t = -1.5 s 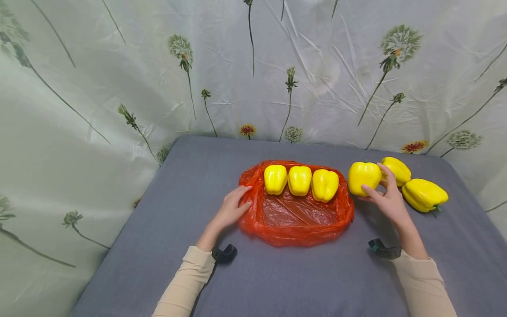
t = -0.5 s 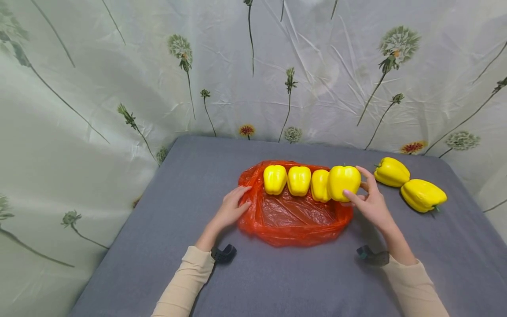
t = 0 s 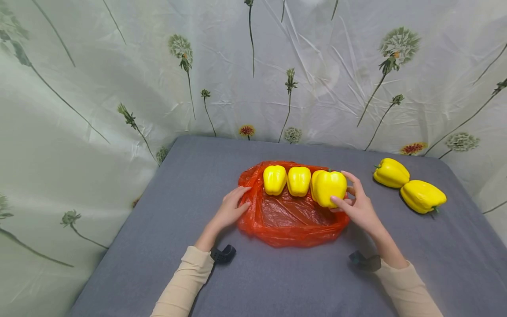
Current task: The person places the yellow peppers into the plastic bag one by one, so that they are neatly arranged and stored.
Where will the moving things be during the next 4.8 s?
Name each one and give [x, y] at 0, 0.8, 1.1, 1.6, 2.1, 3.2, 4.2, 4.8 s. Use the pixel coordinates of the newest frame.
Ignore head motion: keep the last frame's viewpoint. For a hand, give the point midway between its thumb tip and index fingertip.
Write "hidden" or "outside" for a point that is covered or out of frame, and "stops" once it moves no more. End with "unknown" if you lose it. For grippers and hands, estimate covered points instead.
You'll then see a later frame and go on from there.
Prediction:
yellow bell pepper: [330, 189] [301, 204] [294, 210] [283, 212] [280, 212] [271, 211] stops
right hand: [334, 185] [305, 200] [296, 205] [285, 208] [279, 207] [275, 208] [287, 209] [314, 202]

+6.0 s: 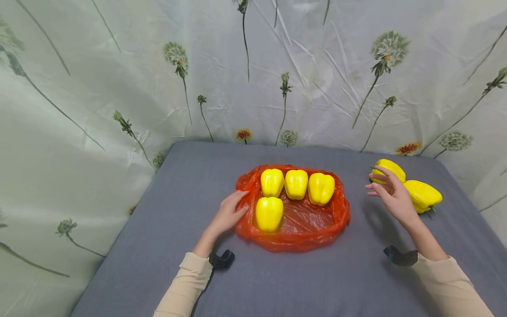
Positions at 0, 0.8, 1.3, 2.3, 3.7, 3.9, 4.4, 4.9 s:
yellow bell pepper: [389, 173] [389, 173] [389, 173] [374, 174] [379, 180] [378, 179] [374, 180] [363, 184]
right hand: [372, 175] [401, 158] [406, 154] [377, 162] [384, 173] [385, 172] [381, 174] [370, 179]

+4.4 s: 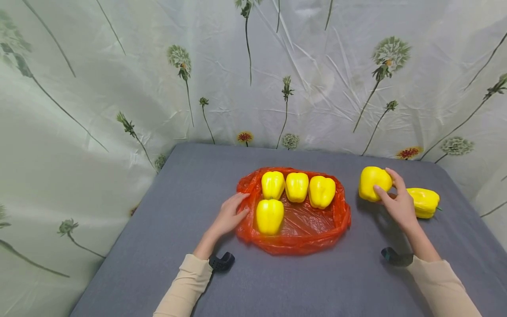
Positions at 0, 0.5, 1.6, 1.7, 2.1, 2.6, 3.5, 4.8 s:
yellow bell pepper: [375, 184] [364, 187] [340, 199] [336, 200] [322, 207] [306, 217] [298, 220] [298, 220]
right hand: [382, 178] [371, 183] [344, 195] [341, 197] [325, 204] [307, 214] [298, 217] [318, 212]

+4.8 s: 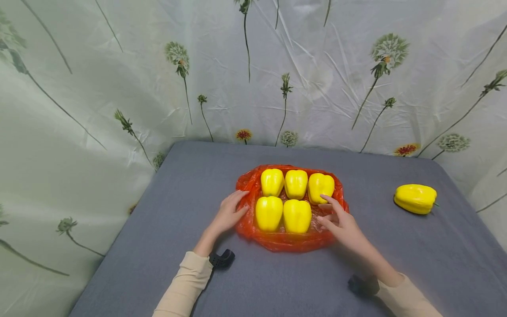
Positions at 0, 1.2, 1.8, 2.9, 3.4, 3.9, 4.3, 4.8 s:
yellow bell pepper: [415, 198] [415, 198] [415, 198] [413, 191] [410, 191] [400, 191] [390, 189] [374, 193]
right hand: [317, 209] [406, 198] [430, 204] [425, 188] [421, 190] [410, 189] [398, 185] [381, 189]

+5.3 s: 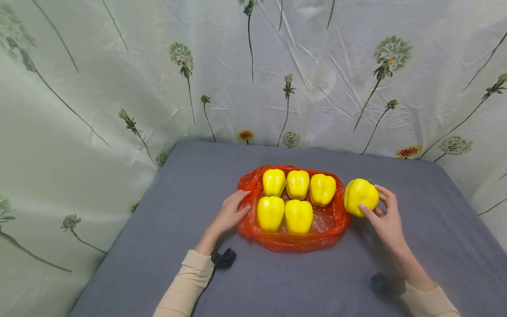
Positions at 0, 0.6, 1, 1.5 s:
yellow bell pepper: [361, 197] [338, 205] [328, 214] [326, 221]
right hand: [367, 196] [343, 204] [332, 212] [329, 218]

